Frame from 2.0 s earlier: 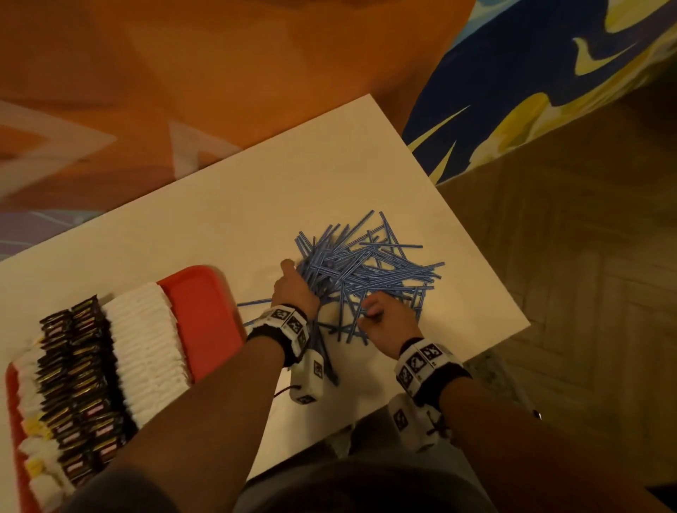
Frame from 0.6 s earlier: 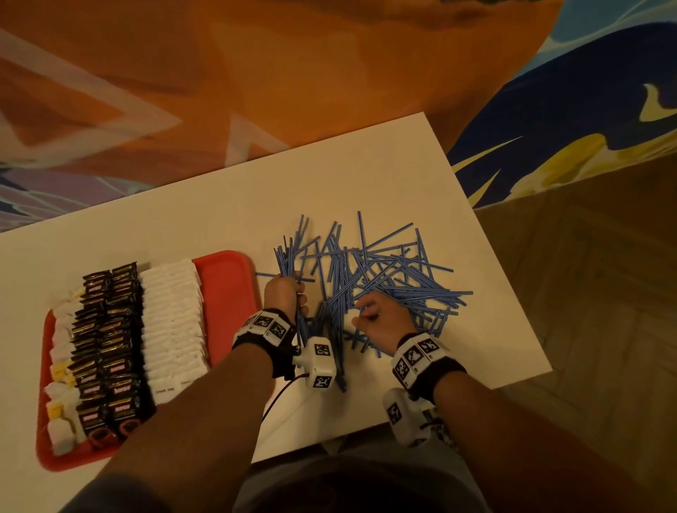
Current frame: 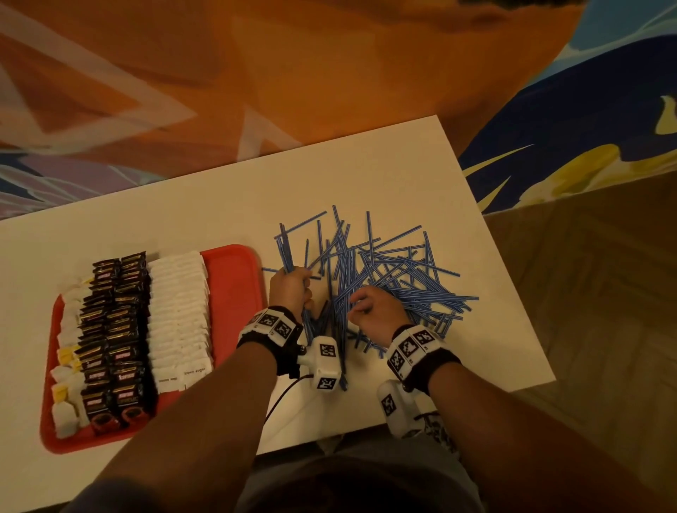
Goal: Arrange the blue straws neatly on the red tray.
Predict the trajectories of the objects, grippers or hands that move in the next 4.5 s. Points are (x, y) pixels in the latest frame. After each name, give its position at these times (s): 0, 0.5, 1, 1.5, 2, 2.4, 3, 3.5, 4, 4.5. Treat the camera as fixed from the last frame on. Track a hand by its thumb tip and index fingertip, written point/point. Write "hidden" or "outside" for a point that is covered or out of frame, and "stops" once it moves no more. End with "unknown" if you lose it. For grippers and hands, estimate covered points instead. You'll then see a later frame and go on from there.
bundle of blue straws: (295, 283) (300, 271) (285, 253) (258, 247) (193, 193) (85, 147) (26, 149) outside (17, 168) outside
left hand: (307, 276)/(304, 276) (307, 262)/(303, 257) (290, 241)/(292, 231) (260, 208)/(261, 245) (207, 135)/(214, 182) (92, 68)/(99, 128) (70, 121)/(53, 176) (61, 163)/(47, 190) (32, 170)/outside outside
right hand: (348, 313)/(349, 302) (355, 311)/(346, 304) (362, 306)/(344, 300) (320, 276)/(317, 300) (250, 215)/(229, 244) (187, 216)/(150, 214) outside outside (8, 156)/(27, 173) (8, 136)/(40, 147)

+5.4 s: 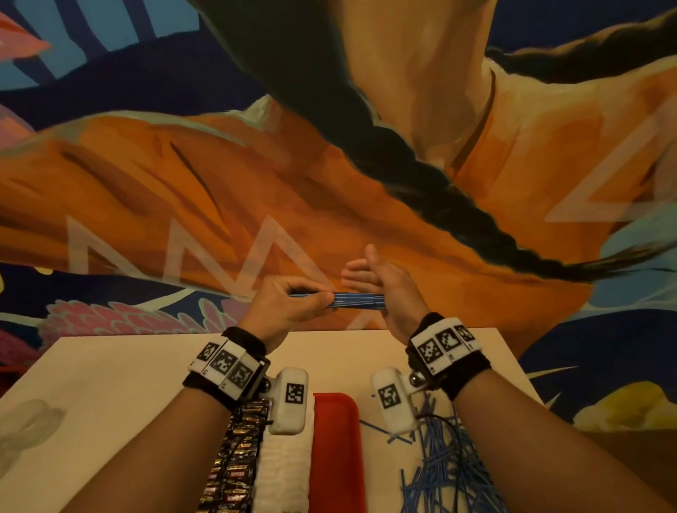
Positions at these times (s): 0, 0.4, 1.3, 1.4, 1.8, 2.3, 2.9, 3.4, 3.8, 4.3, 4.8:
bundle of blue straws: (338, 300) (335, 307) (320, 316) (323, 314) (336, 321) (312, 360) (328, 415) (340, 432) stops
left hand: (332, 299)/(334, 293) (336, 307)/(336, 299) (313, 285)/(306, 306) (312, 289)/(302, 305) (311, 294)/(323, 308) (288, 329)/(293, 342) (316, 395)/(330, 403) (348, 422)/(348, 428) (354, 424)/(335, 425) (352, 426)/(333, 422) (342, 430)/(334, 417)
right hand: (364, 248)/(346, 270) (333, 335)/(335, 329) (316, 303)/(324, 285) (317, 337)/(319, 312) (336, 341)/(338, 341) (332, 380)/(322, 366) (327, 447)/(326, 453) (354, 482)/(362, 457) (381, 493)/(387, 479) stops

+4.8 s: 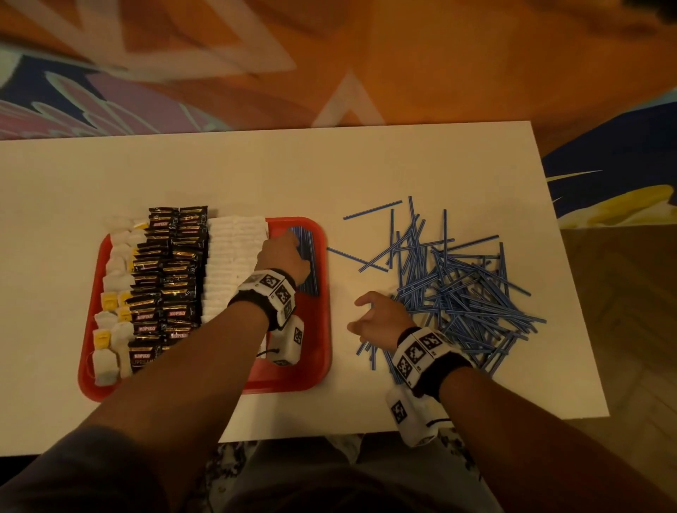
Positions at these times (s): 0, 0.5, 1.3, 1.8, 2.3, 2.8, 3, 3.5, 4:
bundle of blue straws: hidden hidden hidden hidden hidden hidden hidden (420, 271) (382, 266)
loose pile of blue straws: (457, 290) (457, 290) (455, 293) (456, 286) (465, 272) (458, 267) (457, 264) stops
left hand: (302, 261)/(294, 245) (307, 272)/(318, 251) (413, 304)/(391, 276) (447, 306)/(404, 273) (478, 296)/(416, 264) (438, 286)/(419, 284) (456, 280)/(408, 270) (429, 275)/(399, 267) (383, 270)/(365, 264)
right hand: (346, 325)/(353, 307) (356, 333)/(363, 315) (482, 346)/(497, 306) (473, 333)/(485, 297) (459, 327)/(467, 308) (477, 337)/(471, 308) (463, 325)/(458, 307) (455, 335)/(458, 305) (456, 337)/(460, 301)

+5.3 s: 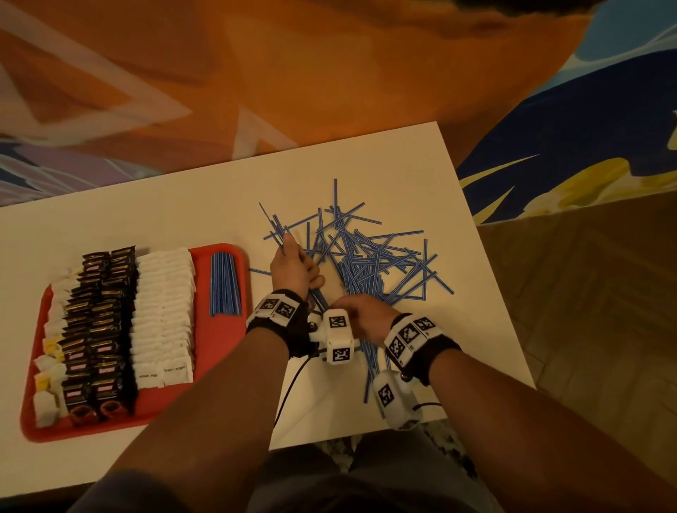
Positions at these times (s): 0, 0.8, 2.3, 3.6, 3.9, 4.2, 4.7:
bundle of blue straws: (300, 267) (303, 278) (174, 249) (142, 264) (140, 253) (115, 232) (116, 199)
single blue straw: hidden hidden hidden (167, 172) (158, 201) hidden hidden
left hand: (286, 234)/(300, 257) (297, 238)/(315, 254) (177, 209)/(194, 209) (146, 203)/(151, 243) (135, 187)/(175, 223) (105, 162)/(113, 218) (98, 140)/(127, 193)
right hand: (337, 327)/(325, 317) (329, 286)/(331, 302) (217, 346)/(218, 331) (139, 115)/(142, 150) (136, 177)/(140, 199) (155, 183)/(175, 201) (161, 285)/(155, 288)

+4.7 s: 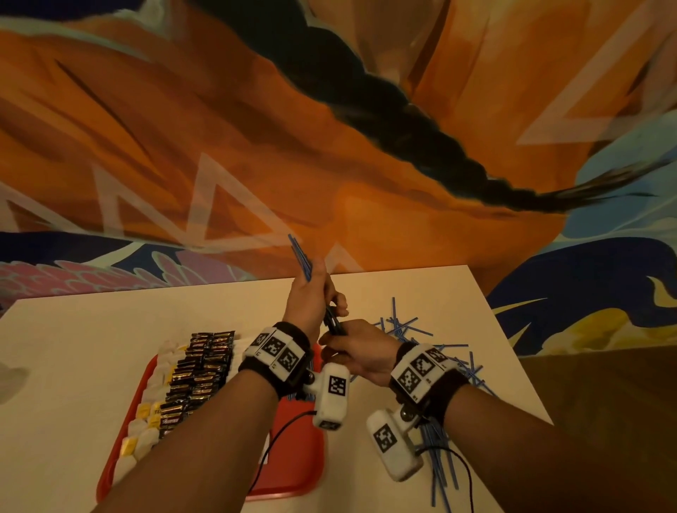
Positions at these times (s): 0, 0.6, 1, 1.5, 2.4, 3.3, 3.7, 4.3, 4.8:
bundle of blue straws: (316, 288) (324, 297) (330, 299) (329, 294) (321, 273) (314, 301) (313, 319) (300, 396) (306, 432)
left hand: (320, 257)/(328, 285) (333, 267)/(327, 294) (353, 293)/(328, 312) (322, 300)/(322, 279) (318, 271)/(322, 266) (299, 265)/(300, 296) (280, 287)/(292, 309) (305, 391)/(307, 394) (312, 430)/(304, 421)
right hand: (320, 346)/(319, 347) (344, 346)/(331, 328) (349, 242)/(349, 225) (339, 306)/(331, 295) (329, 284)/(332, 275) (321, 314)/(329, 325) (327, 336)/(329, 338) (298, 435)/(308, 397) (337, 472)/(344, 448)

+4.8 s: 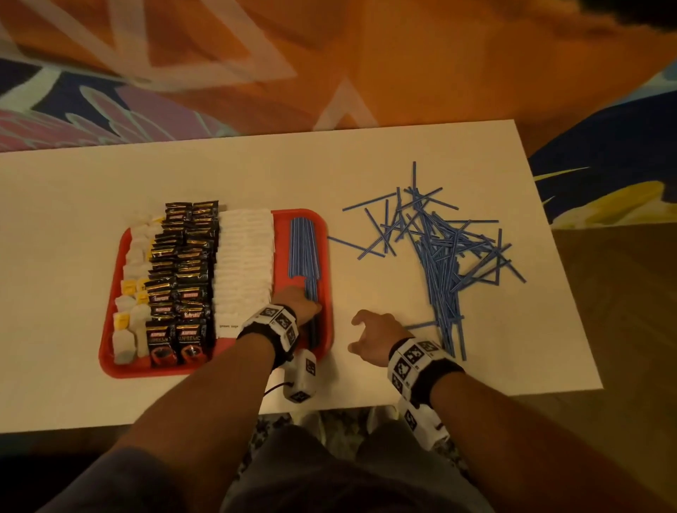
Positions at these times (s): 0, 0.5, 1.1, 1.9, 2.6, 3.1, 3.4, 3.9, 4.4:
bundle of blue straws: (312, 312) (313, 312) (317, 314) (338, 291) (338, 291) (338, 291) (338, 291) (338, 291) hidden
bundle of blue straws: hidden hidden hidden hidden (430, 262) (403, 247) (394, 237) (376, 219) (346, 218)
left hand: (318, 307)/(309, 298) (314, 305)/(300, 304) (317, 298)/(313, 301) (417, 293)/(411, 287) (434, 275)/(416, 256) (408, 248)/(404, 248) (395, 232)/(401, 229) (378, 220)/(384, 221) (348, 221)/(352, 219)
right hand: (345, 347)/(352, 324) (351, 352)/(355, 329) (376, 347)/(382, 329) (446, 317)/(457, 313) (448, 311)/(445, 306) (450, 309)/(446, 301) (447, 310)/(448, 304) (411, 342)/(413, 307) (425, 331)/(420, 309)

